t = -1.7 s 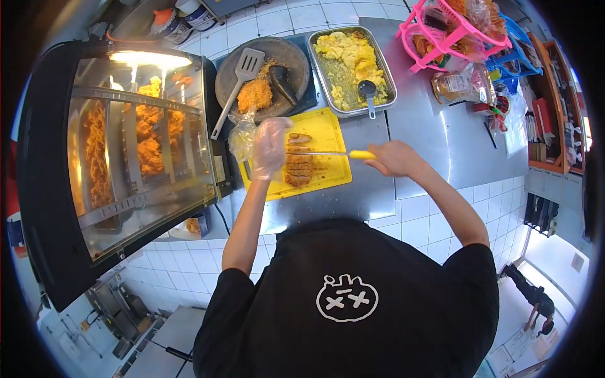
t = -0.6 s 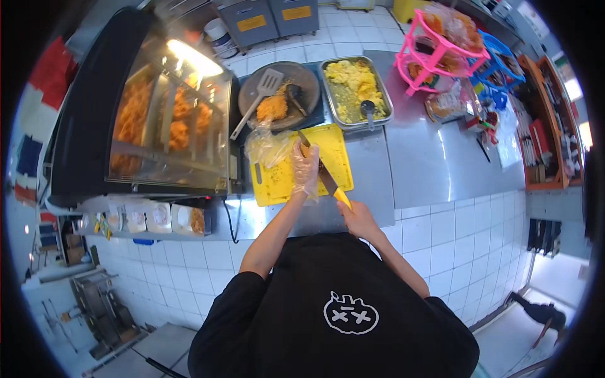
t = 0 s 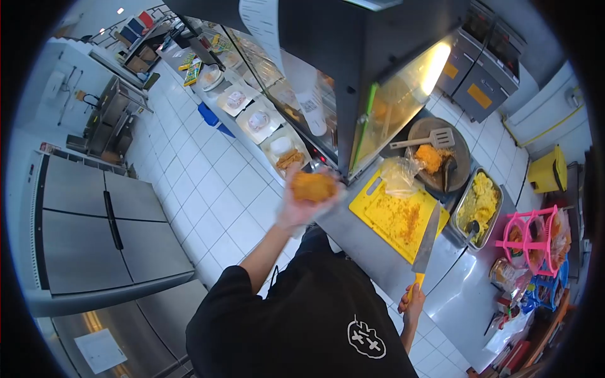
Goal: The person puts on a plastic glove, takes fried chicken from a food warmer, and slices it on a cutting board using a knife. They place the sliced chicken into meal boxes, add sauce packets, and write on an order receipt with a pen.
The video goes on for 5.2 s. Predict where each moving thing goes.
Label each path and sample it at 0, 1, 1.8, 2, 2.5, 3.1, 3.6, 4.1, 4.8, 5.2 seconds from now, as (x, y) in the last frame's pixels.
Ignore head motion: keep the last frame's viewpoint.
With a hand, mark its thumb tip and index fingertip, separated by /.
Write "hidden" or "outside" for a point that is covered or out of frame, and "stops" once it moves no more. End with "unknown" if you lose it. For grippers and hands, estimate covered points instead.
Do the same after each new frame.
yellow-handled knife: (425, 248) (403, 240) (429, 252) (430, 254) (438, 247) (433, 243) (423, 243) (422, 243) (423, 239) (414, 243)
breaded chicken cutlet: (313, 187) (270, 124) (280, 134) stops
breaded chicken cutlet: (428, 158) (428, 158) (435, 155) (437, 154) (442, 153) (409, 227) stops
left hand: (298, 167)/(325, 171) (266, 118)/(263, 123) (440, 172)/(443, 164) (441, 165)/(440, 153) (432, 146)/(434, 143) (406, 216)/(409, 212) (432, 202)/(432, 200) (429, 205)/(423, 204) (424, 200)/(423, 197) (423, 206)/(420, 204)
right hand: (420, 283)/(408, 290) (389, 273)/(377, 280) (416, 286)/(408, 291) (416, 288)/(409, 293) (427, 283)/(418, 286) (429, 279)/(426, 282) (432, 265)/(435, 264) (431, 262)/(434, 262) (433, 260)/(437, 260) (422, 265)/(426, 266)

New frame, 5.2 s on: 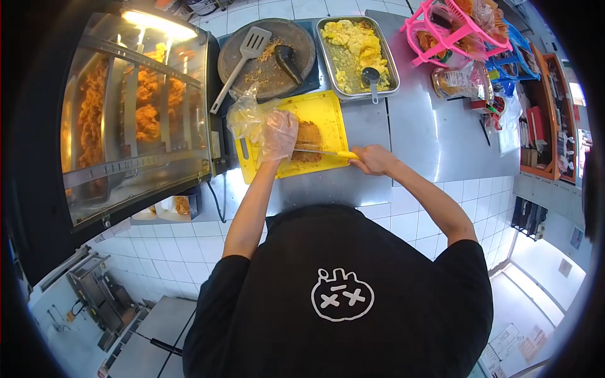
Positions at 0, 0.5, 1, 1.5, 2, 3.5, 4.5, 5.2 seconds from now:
yellow-handled knife: (323, 152) (321, 149) (323, 159) (321, 158) (321, 156) (326, 129) (350, 141) (309, 151)
breaded chicken cutlet: (306, 142) (306, 142) (306, 142) (306, 142) (306, 142) (306, 142) (310, 143) (284, 131)
left hand: (292, 119)/(289, 120) (291, 121)/(288, 116) (288, 129)/(285, 128) (294, 127)/(289, 130) (285, 124)/(283, 123) (295, 99)/(291, 104) (317, 156)/(314, 130) (266, 125)/(280, 113)
right hand: (351, 163)/(358, 157) (349, 157)/(355, 150) (351, 171)/(359, 163) (348, 168)/(352, 160) (350, 164)/(356, 155) (354, 131)/(359, 125) (376, 176)/(376, 186) (334, 190)/(341, 195)

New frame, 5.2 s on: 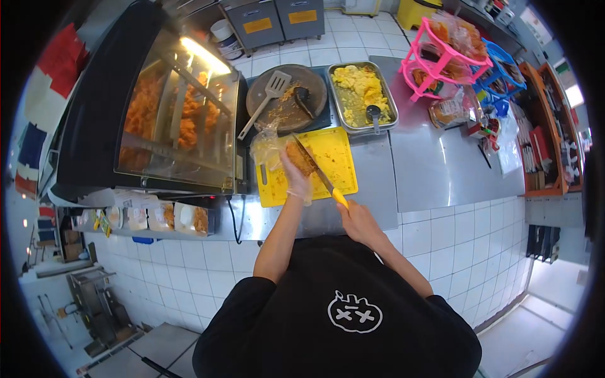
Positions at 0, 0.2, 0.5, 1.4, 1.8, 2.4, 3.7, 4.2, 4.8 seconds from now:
yellow-handled knife: (320, 175) (334, 169) (343, 174) (312, 177) stops
breaded chicken cutlet: (300, 158) (289, 168) (265, 195) (135, 218) (145, 215) stops
left hand: (284, 150)/(297, 142) (263, 164)/(286, 149) (233, 190)/(262, 174) (125, 215)/(132, 211) (125, 219)/(129, 216) (136, 214)/(138, 210) (229, 273)/(209, 256) (236, 275)/(227, 262) (238, 310)/(246, 295)
right hand: (341, 204)/(347, 211) (354, 204)/(360, 209) (366, 199)/(370, 195) (262, 240)/(264, 237) (244, 276)/(246, 275) (225, 274)/(227, 272) (224, 327)/(225, 303) (250, 288)/(235, 265) (269, 221)/(286, 195)

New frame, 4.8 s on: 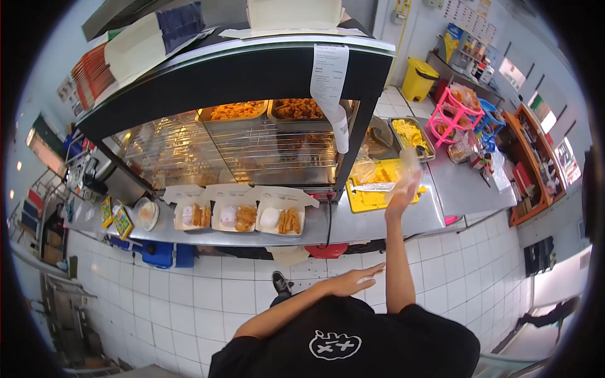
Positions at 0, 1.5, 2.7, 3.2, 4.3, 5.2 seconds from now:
breaded chicken cutlet: (201, 215) (201, 215) (196, 227) hidden (439, 208) (439, 185)
paper meal box with plain white rice packet: (280, 220) (280, 220) (290, 239) (298, 251) (474, 238) (472, 191)
paper meal box with printed rice packet: (193, 215) (193, 215) (192, 226) hidden (434, 204) (434, 183)
long paper order receipt: (329, 94) (327, 253) (328, 244) (341, 244) (476, 265) (483, 206)
left hand: (372, 279)/(380, 261) (164, 225)/(168, 225) (192, 220)/(184, 217) (213, 226)/(205, 224) (427, 186)/(422, 184) (431, 176)/(424, 172)
right hand: (409, 183)/(412, 171) (327, 224)/(335, 229) (318, 238)/(317, 242) (331, 248)/(326, 247) (490, 246)/(484, 249) (484, 187)/(482, 188)

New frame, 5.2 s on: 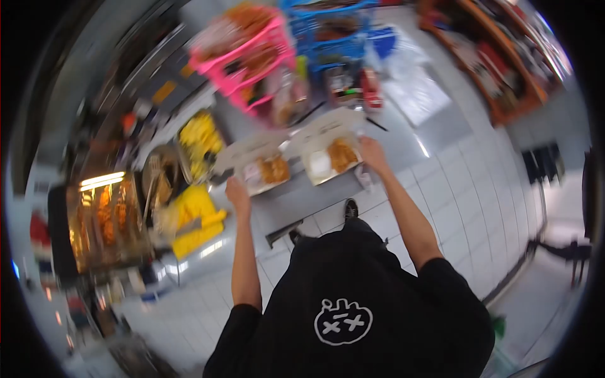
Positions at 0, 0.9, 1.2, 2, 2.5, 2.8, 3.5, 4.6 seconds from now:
paper meal box with plain white rice packet: (332, 159) (327, 151) stops
long paper order receipt: (364, 177) (369, 176) (369, 195) (371, 175) (364, 159) (359, 164) hidden hidden
left hand: (238, 178)/(233, 174) (330, 165)/(339, 169) (327, 161)/(336, 165) (349, 170)/(352, 175) (348, 160)/(346, 154) (346, 160)/(343, 155) (195, 329)/(192, 324) (168, 342)/(174, 342)
right hand: (357, 143)/(358, 142) (376, 169)/(373, 153) (373, 179)/(368, 163) (377, 182)/(369, 161) (371, 172)/(363, 154) (363, 165)/(361, 153) (303, 236)/(299, 232) (146, 278)/(143, 269)

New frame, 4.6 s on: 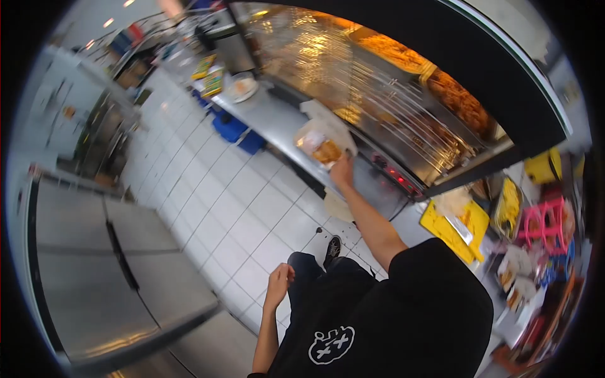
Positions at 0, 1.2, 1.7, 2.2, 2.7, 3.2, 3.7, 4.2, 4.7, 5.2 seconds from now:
breaded chicken cutlet: (327, 152) (426, 353) (491, 301) (494, 287) stops
paper meal box with printed rice packet: (320, 146) (426, 345) (489, 296) (489, 283) stops
left hand: (284, 262)/(293, 271) (422, 306)/(422, 303) (481, 274)/(477, 267) (491, 296)/(488, 298) (492, 328)/(489, 322) (489, 340)/(489, 337) (479, 344)/(477, 343) (476, 345)/(473, 344) stops
right hand: (336, 161)/(345, 152) (427, 353)/(424, 347) (493, 312)/(491, 307) (509, 322)/(510, 318) (508, 316)/(511, 311) stops

